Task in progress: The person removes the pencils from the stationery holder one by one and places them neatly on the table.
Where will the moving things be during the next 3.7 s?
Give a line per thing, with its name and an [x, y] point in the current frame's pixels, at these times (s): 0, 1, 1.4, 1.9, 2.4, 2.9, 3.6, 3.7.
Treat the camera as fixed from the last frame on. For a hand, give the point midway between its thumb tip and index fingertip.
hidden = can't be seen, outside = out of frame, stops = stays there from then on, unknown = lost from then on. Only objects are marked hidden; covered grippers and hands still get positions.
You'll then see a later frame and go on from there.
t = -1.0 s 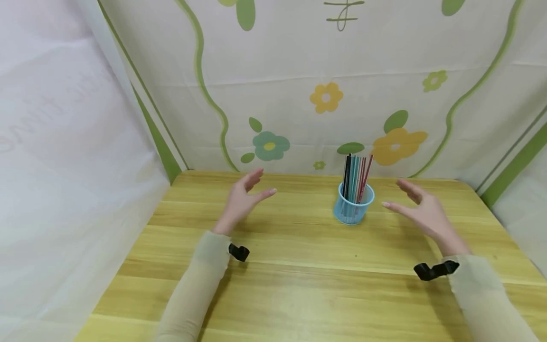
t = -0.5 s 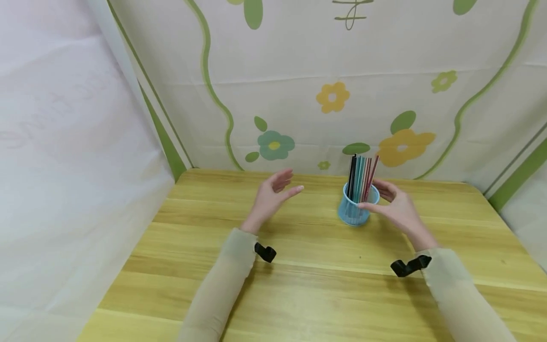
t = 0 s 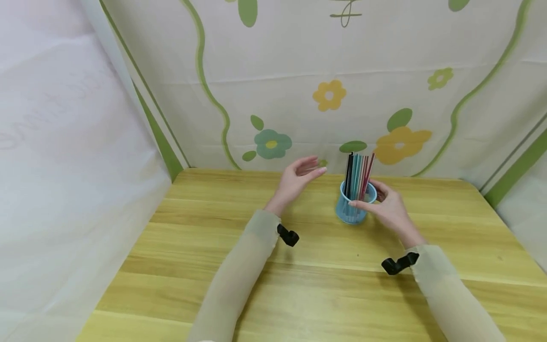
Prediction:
black pencil: hidden hidden hidden [349, 180] [347, 180] [344, 173] [323, 149] [320, 150]
left hand: [322, 163] [350, 179] [351, 181] [351, 180] [350, 174] [347, 164] [323, 144] [319, 144]

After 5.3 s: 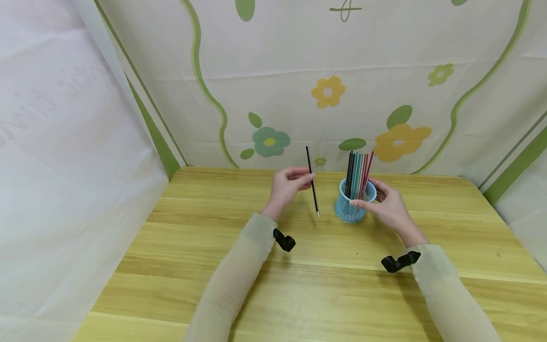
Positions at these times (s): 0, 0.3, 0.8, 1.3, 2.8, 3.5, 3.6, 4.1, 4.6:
black pencil: [313, 181] [315, 191] [320, 200] [321, 210] stops
left hand: [313, 173] [317, 182] [321, 191] [322, 200] [323, 202] [325, 184] [329, 180] [347, 173] [350, 178]

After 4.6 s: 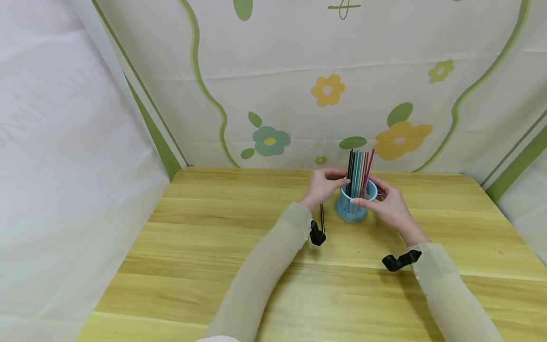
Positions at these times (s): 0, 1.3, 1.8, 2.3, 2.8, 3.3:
black pencil: [349, 179] [348, 178] [347, 175] [343, 165] [331, 150] [319, 149]
left hand: [351, 177] [352, 175] [348, 168] [343, 157] [331, 143] [319, 143]

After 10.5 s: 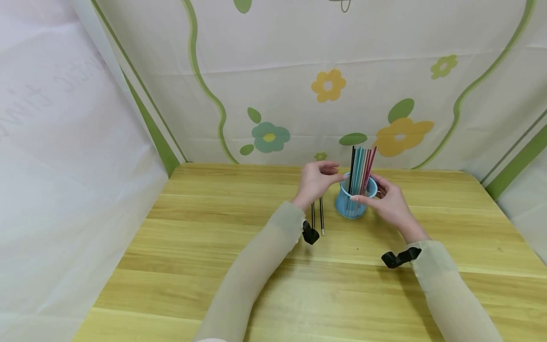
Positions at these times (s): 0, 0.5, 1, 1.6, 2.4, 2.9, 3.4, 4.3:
black pencil: hidden hidden [351, 175] [350, 175] [350, 174] [349, 170] [344, 157] [318, 151]
left hand: [345, 171] [353, 169] [354, 174] [353, 173] [352, 169] [353, 163] [347, 151] [319, 143]

